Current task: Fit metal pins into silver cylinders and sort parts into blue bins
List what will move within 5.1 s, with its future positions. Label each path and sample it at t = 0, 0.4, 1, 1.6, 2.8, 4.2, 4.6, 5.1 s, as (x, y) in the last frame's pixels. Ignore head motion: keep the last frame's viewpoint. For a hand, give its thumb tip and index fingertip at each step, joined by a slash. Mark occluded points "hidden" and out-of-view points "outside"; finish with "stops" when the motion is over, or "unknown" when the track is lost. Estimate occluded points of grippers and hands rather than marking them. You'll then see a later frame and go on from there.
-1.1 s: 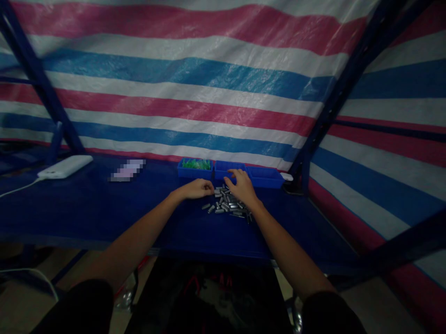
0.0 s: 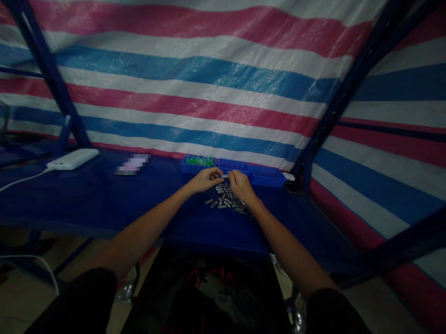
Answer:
silver cylinder: hidden hidden (220, 191) (222, 178) (241, 157) hidden hidden hidden
left hand: (224, 180)/(223, 177) (221, 171)/(219, 180) (220, 196)/(221, 192) (220, 174)/(218, 184) (219, 189)/(221, 187) (221, 174)/(221, 175) (220, 167)/(220, 179) (216, 189)/(216, 187)
right hand: (229, 173)/(228, 181) (223, 178)/(222, 174) (244, 166)/(248, 161) (223, 184)/(221, 177) (241, 160)/(241, 156) (224, 176)/(224, 175) (223, 179)/(222, 176) (243, 165)/(245, 159)

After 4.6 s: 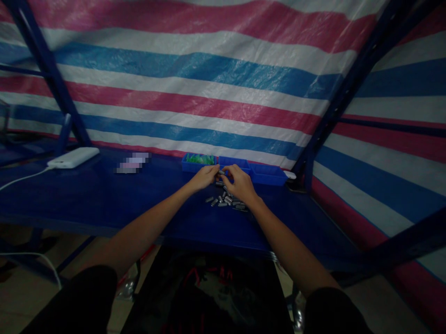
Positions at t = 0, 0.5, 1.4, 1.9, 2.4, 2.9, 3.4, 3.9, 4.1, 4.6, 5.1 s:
silver cylinder: hidden (219, 184) (225, 173) (223, 172) (242, 165) hidden hidden hidden hidden hidden hidden
left hand: (220, 164)/(221, 177) (216, 187)/(216, 185) (224, 177)/(224, 174) (221, 168)/(221, 179) (220, 178)/(221, 170) (216, 178)/(217, 167) (216, 182)/(217, 168) (217, 183)/(219, 168) (218, 183)/(219, 168) (218, 185)/(221, 170) (218, 185)/(220, 182)
right hand: (224, 176)/(222, 173) (243, 162)/(245, 157) (226, 173)/(231, 183) (225, 173)/(226, 172) (236, 173)/(243, 165) (240, 171)/(242, 170) (239, 174)/(242, 172) (238, 175)/(239, 172) (238, 174)/(239, 171) (238, 175)/(240, 170) (255, 169)/(254, 172)

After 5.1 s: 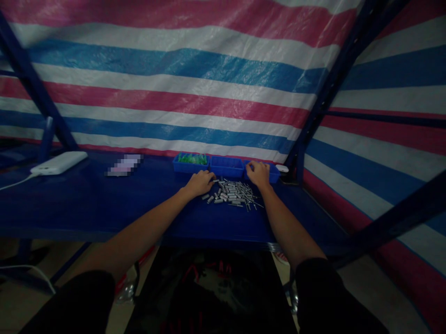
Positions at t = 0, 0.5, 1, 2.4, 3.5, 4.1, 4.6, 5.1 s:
silver cylinder: hidden (214, 180) (217, 177) (218, 174) (219, 169) hidden hidden hidden
left hand: (213, 183)/(215, 180) (211, 180)/(213, 180) (215, 176)/(217, 176) (216, 176)/(218, 176) (215, 167)/(218, 171) (215, 186)/(215, 184) (216, 174)/(217, 176) (214, 166)/(216, 174)
right hand: (248, 165)/(248, 167) (257, 165)/(254, 159) (232, 172)/(224, 161) (228, 174)/(219, 170) (220, 171)/(216, 168) (242, 171)/(235, 161) (229, 177)/(221, 169) (218, 172)/(217, 172)

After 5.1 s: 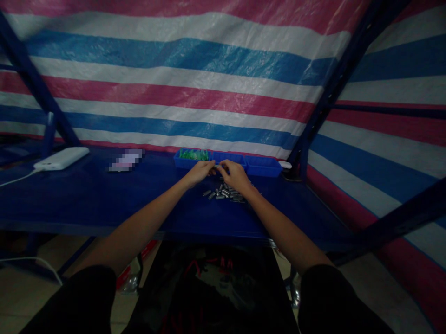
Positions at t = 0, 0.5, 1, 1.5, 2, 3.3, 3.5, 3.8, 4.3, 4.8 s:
silver cylinder: hidden hidden (219, 178) (221, 165) (218, 167) hidden hidden hidden hidden hidden
left hand: (216, 162)/(218, 170) (218, 165)/(218, 166) (221, 179)/(220, 177) (217, 165)/(216, 169) (216, 164)/(215, 171) (218, 166)/(218, 169) (217, 163)/(216, 171) (219, 166)/(218, 173) (221, 180)/(225, 176) (220, 173)/(219, 173)
right hand: (219, 168)/(218, 168) (221, 164)/(221, 168) (233, 159)/(236, 155) (222, 169)/(221, 168) (220, 170)/(221, 174) (219, 165)/(220, 175) (219, 170)/(220, 171) (220, 170)/(222, 172) (236, 161)/(241, 156) (226, 166)/(226, 174)

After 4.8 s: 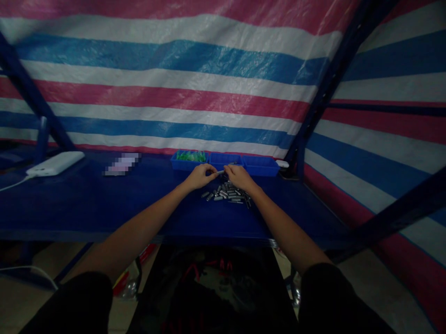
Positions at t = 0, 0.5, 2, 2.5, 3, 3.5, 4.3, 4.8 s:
silver cylinder: (220, 173) (220, 167) (216, 167) (217, 164) (219, 164) hidden hidden hidden
left hand: (218, 174)/(217, 174) (218, 169)/(220, 167) (213, 163)/(213, 174) (216, 165)/(216, 166) (217, 164)/(220, 166) (216, 182)/(214, 183) (215, 167)/(215, 171) (214, 163)/(214, 168)
right hand: (224, 166)/(224, 174) (223, 163)/(225, 174) (219, 171)/(216, 168) (219, 165)/(220, 172) (219, 166)/(220, 163) (238, 161)/(238, 159) (220, 171)/(218, 170) (218, 169)/(217, 162)

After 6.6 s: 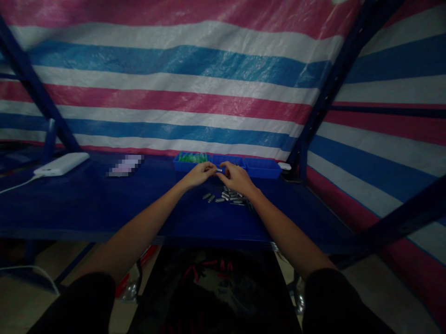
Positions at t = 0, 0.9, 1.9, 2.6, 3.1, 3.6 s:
silver cylinder: hidden (212, 185) (217, 170) hidden hidden hidden
silver cylinder: hidden hidden hidden (210, 187) (215, 172) (221, 169)
left hand: (217, 170)/(217, 171) (209, 186)/(209, 186) (216, 167)/(216, 177) (212, 188)/(211, 186) (215, 172)/(215, 176) (216, 169)/(219, 173)

